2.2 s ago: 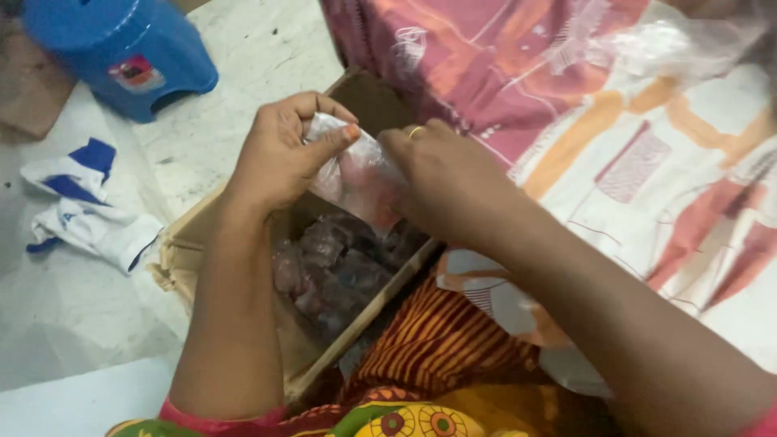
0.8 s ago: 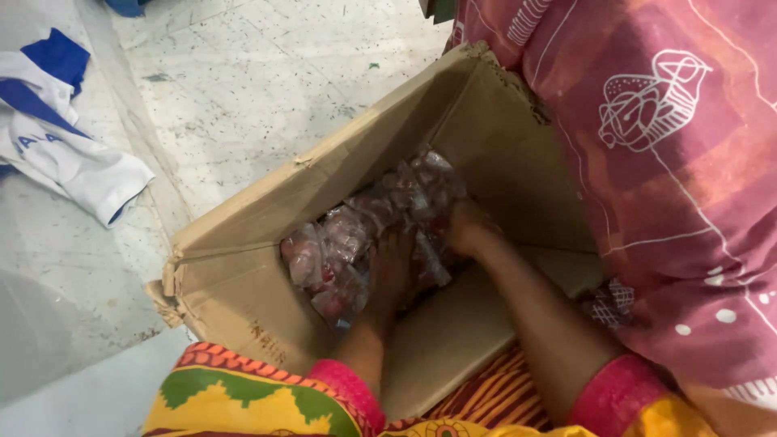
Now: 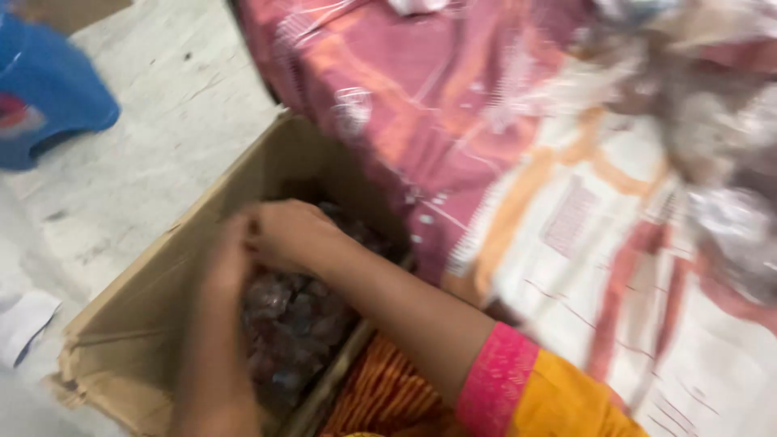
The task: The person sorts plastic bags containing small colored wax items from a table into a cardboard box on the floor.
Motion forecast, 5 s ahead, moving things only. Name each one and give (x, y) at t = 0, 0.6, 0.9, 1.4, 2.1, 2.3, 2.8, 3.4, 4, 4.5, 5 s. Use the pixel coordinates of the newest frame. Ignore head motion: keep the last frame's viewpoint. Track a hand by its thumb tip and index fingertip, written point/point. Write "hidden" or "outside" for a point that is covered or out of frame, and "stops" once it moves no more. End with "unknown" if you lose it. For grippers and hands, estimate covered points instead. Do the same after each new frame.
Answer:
clear bag of small multicolored wax pieces: hidden outside outside outside outside outside outside outside outside outside (734, 185)
left hand: (265, 228)/(267, 222) outside outside outside outside outside outside outside outside (765, 111)/(732, 112) (709, 121)/(682, 83)
right hand: (264, 242)/(266, 223) outside outside outside outside outside outside outside outside outside outside

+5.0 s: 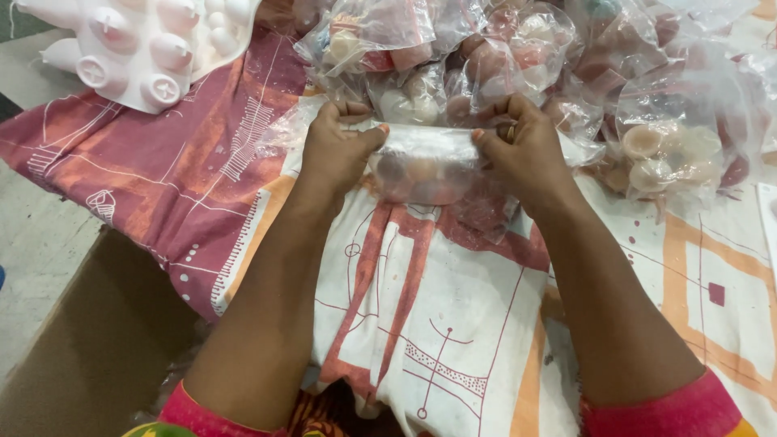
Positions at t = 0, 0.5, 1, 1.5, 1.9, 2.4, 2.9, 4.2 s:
clear bag of small multicolored wax pieces: (425, 166) (404, 179) (407, 171) (416, 179) (259, 231) (139, 382) (231, 315) hidden
left hand: (385, 131)/(367, 108) (381, 151)/(373, 130) (415, 186)/(408, 150) (404, 159)/(400, 162) (200, 189)/(222, 206) (114, 350)/(126, 370) (206, 302)/(210, 313) (256, 326)/(254, 321)
right hand: (475, 130)/(478, 116) (418, 178)/(416, 144) (425, 202)/(426, 157) (432, 217)/(427, 154) (298, 265)/(303, 228) (154, 393)/(169, 373) (260, 306)/(254, 299) (245, 295)/(253, 284)

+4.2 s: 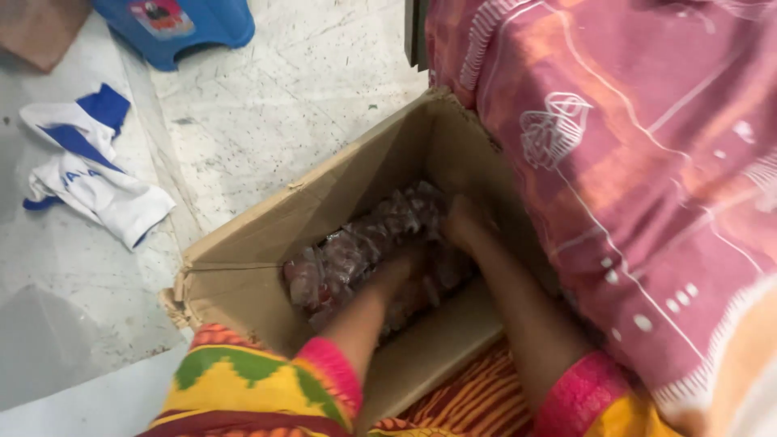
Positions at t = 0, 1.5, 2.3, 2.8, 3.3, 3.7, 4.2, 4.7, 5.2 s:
left hand: (424, 256)/(420, 247) outside outside outside outside outside outside outside outside
right hand: (442, 224)/(452, 216) outside outside outside outside outside outside outside outside

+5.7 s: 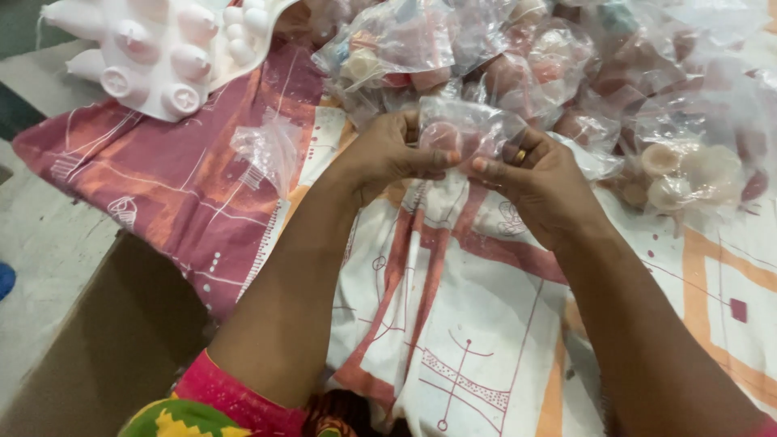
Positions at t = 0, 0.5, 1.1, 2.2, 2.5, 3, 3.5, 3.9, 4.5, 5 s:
clear bag of pink wax cups: (461, 136) (145, 232) (249, 355) hidden hidden hidden hidden hidden hidden hidden
clear bag of cream wax cups: (688, 168) (688, 168) (688, 168) (688, 168) (688, 168) (688, 168) (677, 146) (660, 126) (563, 133) (560, 126)
left hand: (456, 156)/(454, 130) (125, 260)/(115, 217) (239, 370)/(232, 361) (123, 302)/(132, 287) (253, 194)/(259, 180) (606, 125)/(619, 98) (567, 126)/(572, 98) (597, 139)/(577, 107) (544, 88)/(543, 95) (522, 88)/(496, 72)
right hand: (477, 165)/(482, 139) (175, 262)/(185, 244) (254, 355)/(254, 329) (132, 309)/(128, 296) (263, 213)/(250, 198) (695, 126)/(693, 120) (682, 133)/(745, 107) (686, 106)/(678, 97) (617, 113)/(650, 103) (627, 102)/(622, 77)

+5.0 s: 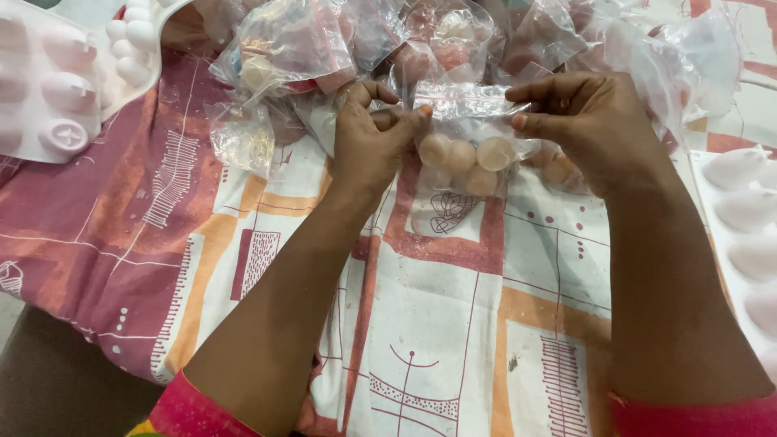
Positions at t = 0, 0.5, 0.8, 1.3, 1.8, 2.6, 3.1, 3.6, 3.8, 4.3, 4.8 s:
clear bag of cream wax cups: (465, 146) (471, 147) (481, 149) (412, 158) outside (195, 352) (191, 362) hidden hidden hidden hidden
left hand: (426, 112)/(401, 99) (449, 143)/(437, 99) (459, 179)/(448, 131) (370, 123)/(384, 150) outside (178, 359)/(158, 355) (168, 363)/(159, 364) (213, 364)/(195, 348) (184, 360)/(162, 341) (19, 350)/(38, 336) (233, 135)/(210, 90)
right hand: (518, 118)/(510, 95) (512, 113)/(509, 93) (515, 105)/(515, 109) (464, 103)/(458, 121) (15, 402)/(24, 358) (217, 348)/(216, 343) (212, 353)/(210, 343) (196, 357)/(183, 339) (184, 357)/(160, 339) (79, 334)/(63, 309) (268, 122)/(247, 81)

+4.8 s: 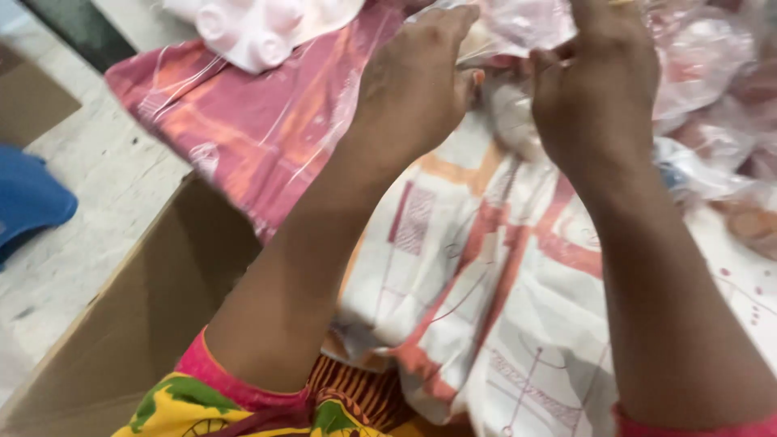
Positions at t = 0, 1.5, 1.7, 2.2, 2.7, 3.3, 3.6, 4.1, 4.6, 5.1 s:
clear bag with a cream and a pink wax ball: hidden (520, 33) (520, 34) (537, 37) (512, 80) (321, 136) (192, 190) (226, 261) (280, 249) (290, 239)
left hand: (475, 72)/(478, 19) (470, 4)/outside (475, 7)/outside (499, 25)/(495, 15) (479, 31)/(479, 32) (314, 148)/(309, 125) (175, 194)/(167, 173) (216, 266)/(213, 257) (287, 254)/(267, 248) (303, 252)/(284, 236)
right hand: (525, 67)/(534, 15) (569, 28)/(581, 3) (551, 42)/(566, 1) (575, 24)/(582, 22) (562, 52)/(567, 63) (343, 157)/(359, 131) (213, 198)/(227, 180) (263, 267)/(260, 262) (293, 251)/(293, 241) (295, 245)/(296, 231)

